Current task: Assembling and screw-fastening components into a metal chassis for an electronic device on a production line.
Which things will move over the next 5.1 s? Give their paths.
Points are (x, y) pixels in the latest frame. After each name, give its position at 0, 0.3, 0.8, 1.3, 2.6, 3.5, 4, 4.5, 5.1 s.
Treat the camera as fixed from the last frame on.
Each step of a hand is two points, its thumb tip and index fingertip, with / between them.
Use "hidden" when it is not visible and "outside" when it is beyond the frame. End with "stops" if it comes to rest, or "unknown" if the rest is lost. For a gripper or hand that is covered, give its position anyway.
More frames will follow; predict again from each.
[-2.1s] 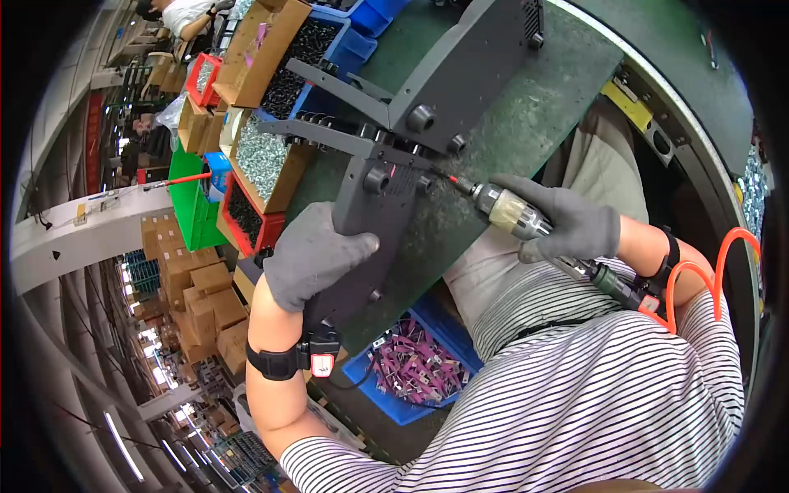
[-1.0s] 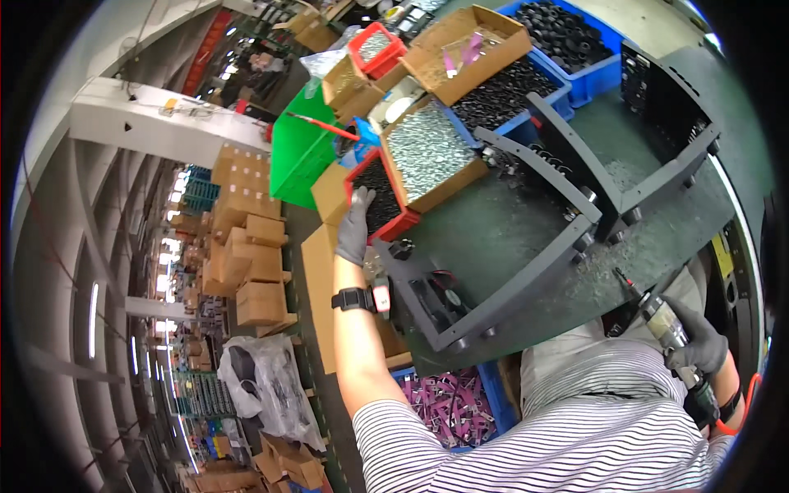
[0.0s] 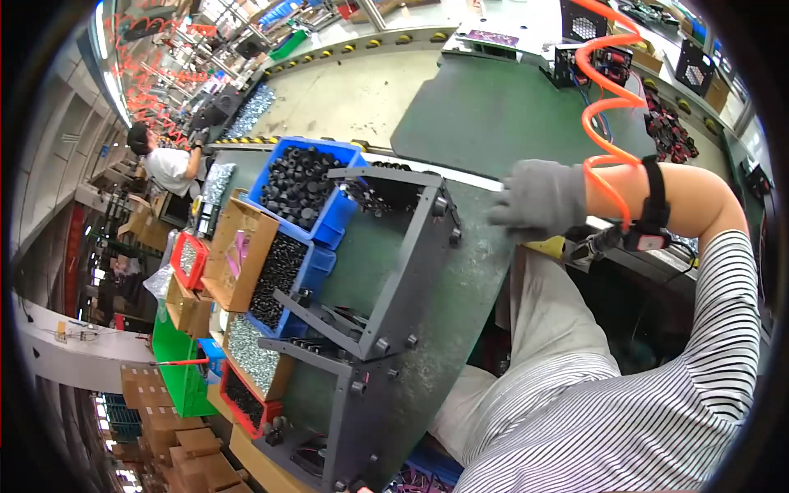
dark grey metal chassis: (345, 413) (345, 409) (310, 388) (368, 257) (337, 17) stops
dark grey metal chassis: (394, 265) (396, 262) (474, 176) (550, 72) (272, 88) stops
green conveyor pallet with parts: (512, 117) (512, 117) (512, 117) (512, 117) (530, 119) (287, 84) stops
left hand: (263, 429)/(259, 424) (261, 430)/(260, 424) (222, 410)/(227, 388) (236, 324)/(249, 277) (385, 261)/(374, 244) (382, 267)/(373, 249) (374, 268)/(364, 251) stops
right hand: (525, 237)/(505, 217) (475, 249)/(409, 227) (551, 142)/(557, 143) (600, 64)/(592, 67) (646, 179)/(658, 164) (514, 155)/(496, 143) (682, 195)/(680, 185) (660, 187)/(664, 186) (678, 183)/(673, 179)

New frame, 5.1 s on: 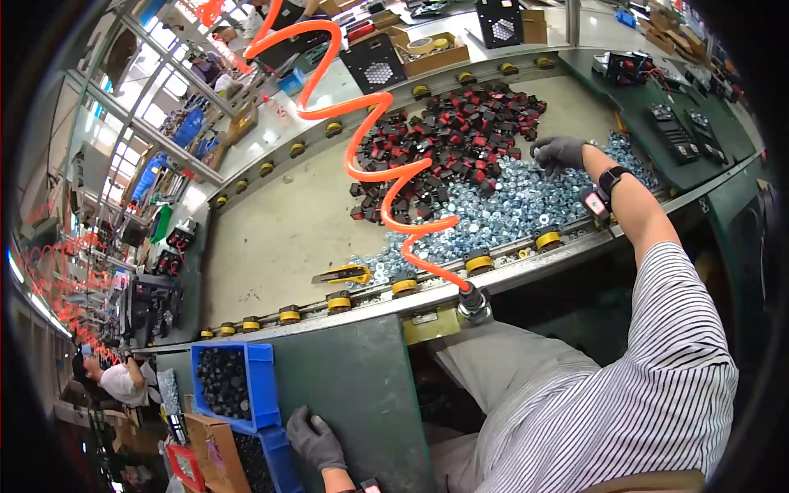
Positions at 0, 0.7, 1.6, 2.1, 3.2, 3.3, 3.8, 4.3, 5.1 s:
green conveyor pallet with parts: (663, 113) (663, 113) (668, 114) (642, 123) (414, 224) (383, 238) (342, 256) (351, 241) (351, 241)
left hand: (317, 420)/(304, 412) (314, 421)/(304, 413) (315, 422)/(307, 413) (318, 420)/(308, 411) (315, 420)/(308, 413) (316, 420)/(309, 413) (318, 422)/(310, 415) (295, 427)/(290, 422) (236, 452)/(232, 454)
right hand: (540, 155)/(533, 154) (521, 179)/(528, 172) (653, 160)/(656, 141) (615, 169)/(618, 152) (510, 183)/(506, 177) (479, 192)/(473, 183) (439, 221)/(433, 217) (474, 191)/(463, 191) (503, 178)/(493, 174)

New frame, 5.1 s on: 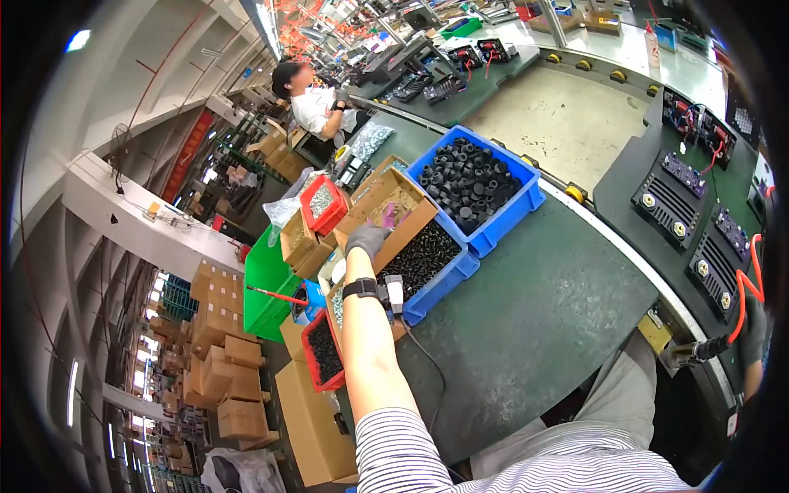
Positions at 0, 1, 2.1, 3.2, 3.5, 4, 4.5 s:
pink-sleeved metal strip: hidden (353, 216) (619, 234) hidden hidden hidden (679, 199)
pink-sleeved metal strip: hidden (354, 219) (607, 233) (544, 271) stops
left hand: (392, 233)/(382, 230) (366, 220)/(357, 225) (608, 227)/(604, 215) (678, 202)/(677, 186) (678, 202)/(679, 190) (673, 198)/(662, 144) (519, 306)/(506, 286)
right hand: (750, 304)/(748, 292) (746, 312)/(749, 299) (743, 260)/(736, 236) (676, 229)/(677, 223) (675, 228)/(675, 223) (674, 227)/(682, 226) (707, 250)/(701, 228)

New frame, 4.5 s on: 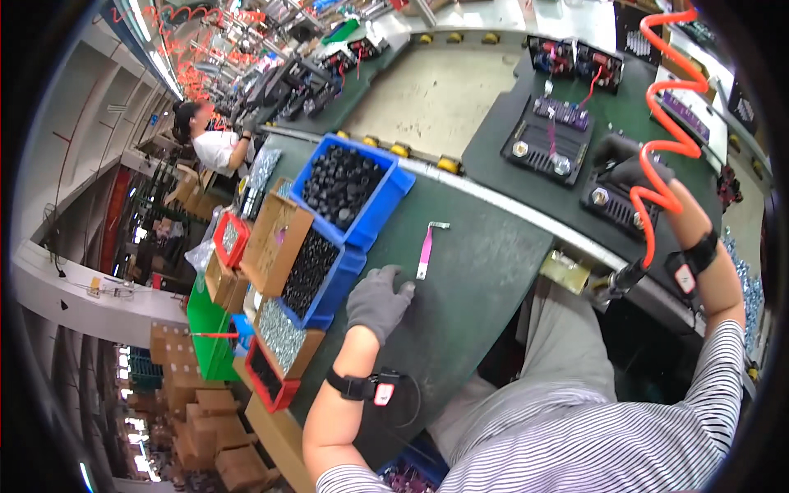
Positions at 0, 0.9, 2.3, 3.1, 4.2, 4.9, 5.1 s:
pink-sleeved metal strip: (427, 249) (564, 204) hidden hidden (643, 186) (644, 197) (644, 197)
left hand: (411, 286)/(395, 272) (547, 188)/(544, 190) (615, 185)/(613, 182) (622, 185)/(619, 180) (539, 211)/(533, 179) (509, 242)/(505, 223) (509, 243)/(505, 223)
right hand: (605, 178)/(593, 159) (669, 214)/(661, 194) (631, 221)/(619, 210) (628, 224)/(635, 218) (634, 222)/(642, 221) (711, 205)/(727, 187) (712, 210)/(721, 201)

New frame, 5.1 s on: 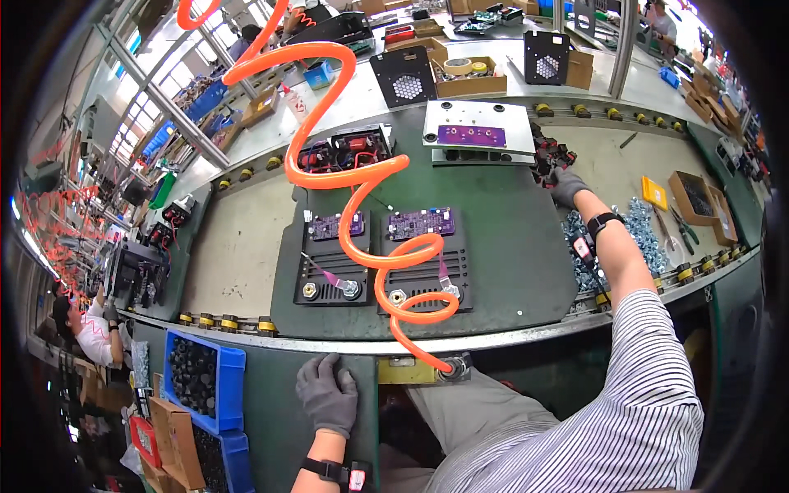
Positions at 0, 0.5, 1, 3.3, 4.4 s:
red and black rocker switch: hidden (569, 181) (548, 174) (496, 263) (496, 263)
red and black rocker switch: hidden hidden (550, 178) (510, 278) (510, 278)
grey vented metal base plate: hidden hidden hidden (746, 300) (526, 471)
left hand: (346, 373)/(334, 358) (344, 371)/(333, 356) (343, 371)/(333, 357) (346, 369)/(329, 348) (364, 409)/(369, 371)
right hand: (546, 193)/(553, 175) (565, 195)/(564, 188) (547, 183)/(542, 176) (752, 265)/(757, 255) (616, 484)/(634, 473)

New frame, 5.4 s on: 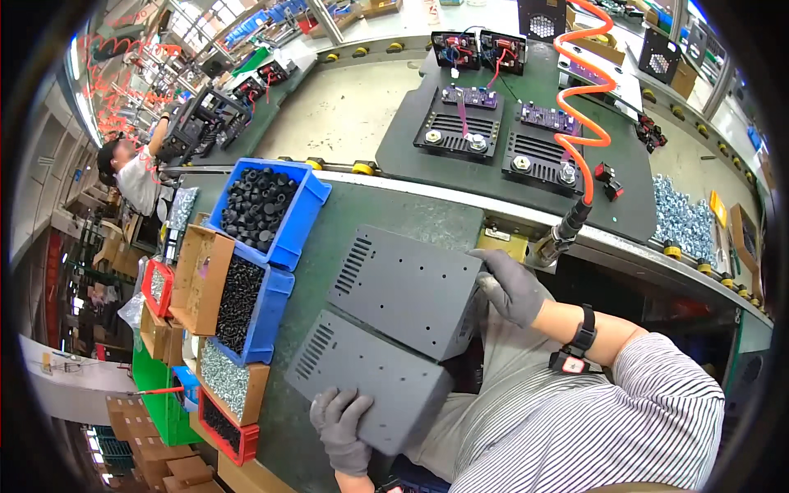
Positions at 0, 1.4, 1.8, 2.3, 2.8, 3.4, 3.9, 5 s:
grey vented metal base plate: (367, 380) (376, 370) stops
grey vented metal base plate: (407, 290) (401, 290) (381, 303) stops
handful of black rubber feet: hidden hidden hidden hidden (278, 228) (274, 224) (264, 197) (376, 320)
left hand: (365, 419)/(362, 398) (316, 387)/(298, 372) (325, 383)/(306, 367) (331, 379)/(311, 361) (330, 379)/(310, 362) (330, 378)/(311, 361) (327, 378)/(310, 362) (385, 352)/(338, 302)
right hand: (481, 279)/(474, 254) (465, 319)/(457, 303) (295, 278)/(285, 249) (287, 240)/(268, 217) (291, 243)/(274, 220) (284, 239)/(277, 226) (266, 209)/(264, 198) (404, 339)/(355, 298)

